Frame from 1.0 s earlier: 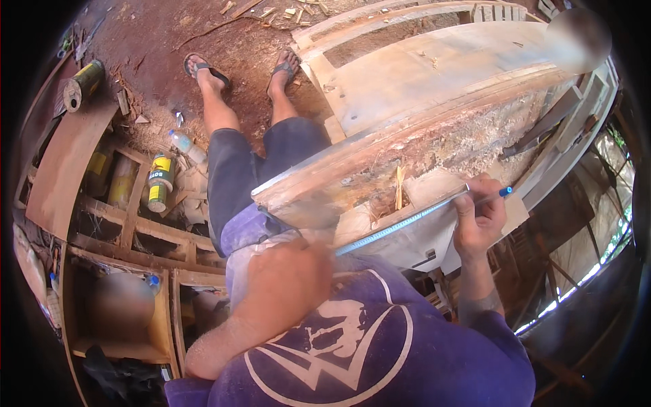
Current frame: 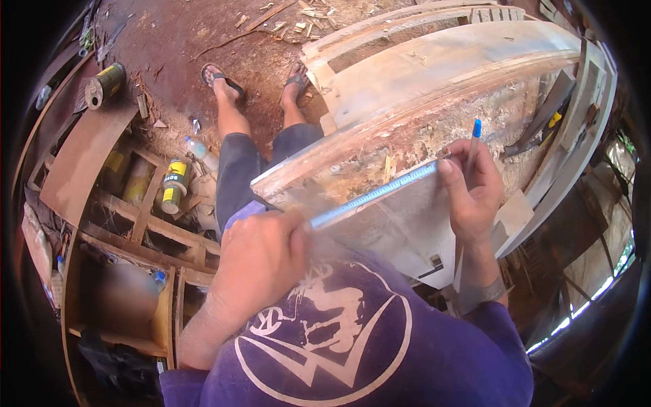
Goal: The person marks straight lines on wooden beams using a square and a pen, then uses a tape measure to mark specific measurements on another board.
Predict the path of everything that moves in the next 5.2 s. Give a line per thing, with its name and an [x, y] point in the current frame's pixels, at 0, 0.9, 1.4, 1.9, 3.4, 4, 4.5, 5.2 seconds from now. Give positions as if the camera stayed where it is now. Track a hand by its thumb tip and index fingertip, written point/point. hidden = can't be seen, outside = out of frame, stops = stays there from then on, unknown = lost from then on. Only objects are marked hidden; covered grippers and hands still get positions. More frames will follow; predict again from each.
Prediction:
tape measure with light blue blade: [361, 201] [369, 197] [370, 200] [368, 200] [379, 212] [372, 185] stops
clear ballpoint pen with blue ends: [472, 155] [457, 129] [461, 134] [457, 125] [482, 151] [503, 224] [447, 231] [437, 230]
left hand: [300, 227]/[293, 237] [305, 227]/[298, 232] [309, 227]/[301, 236] [307, 228]/[301, 235] [318, 245]/[307, 250] [320, 227]/[306, 230] [320, 229]/[307, 225] [318, 230]/[307, 223]
right hand: [440, 160]/[446, 152] [447, 155]/[450, 162] [446, 158]/[458, 164] [440, 158]/[450, 160] [450, 168]/[451, 167] [510, 203]/[483, 178] [424, 204]/[439, 213] [418, 203]/[431, 216]

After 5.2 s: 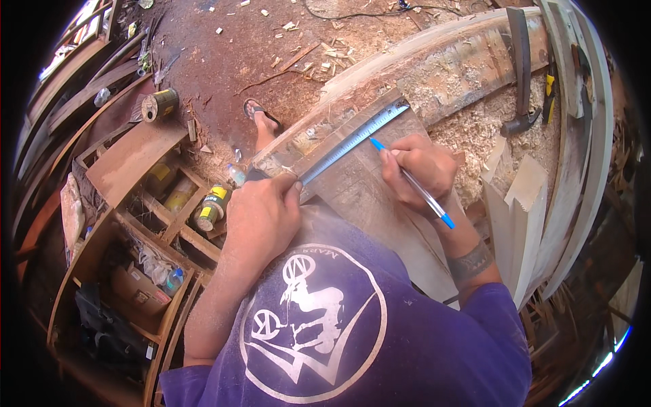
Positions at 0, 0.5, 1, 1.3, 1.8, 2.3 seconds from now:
tape measure with light blue blade: [344, 148] [343, 147] [343, 145] [356, 164] [354, 154] [354, 154]
clear ballpoint pen with blue ends: [413, 181] [412, 182] [419, 184] [458, 185] [423, 198] [418, 199]
left hand: [294, 187]/[289, 186] [294, 187]/[289, 185] [293, 187]/[288, 185] [304, 197]/[297, 200] stops
right hand: [384, 151]/[399, 161] [383, 151]/[397, 161] [388, 151]/[402, 164] [438, 156]/[446, 157] [398, 165]/[411, 177] [393, 167]/[411, 181]

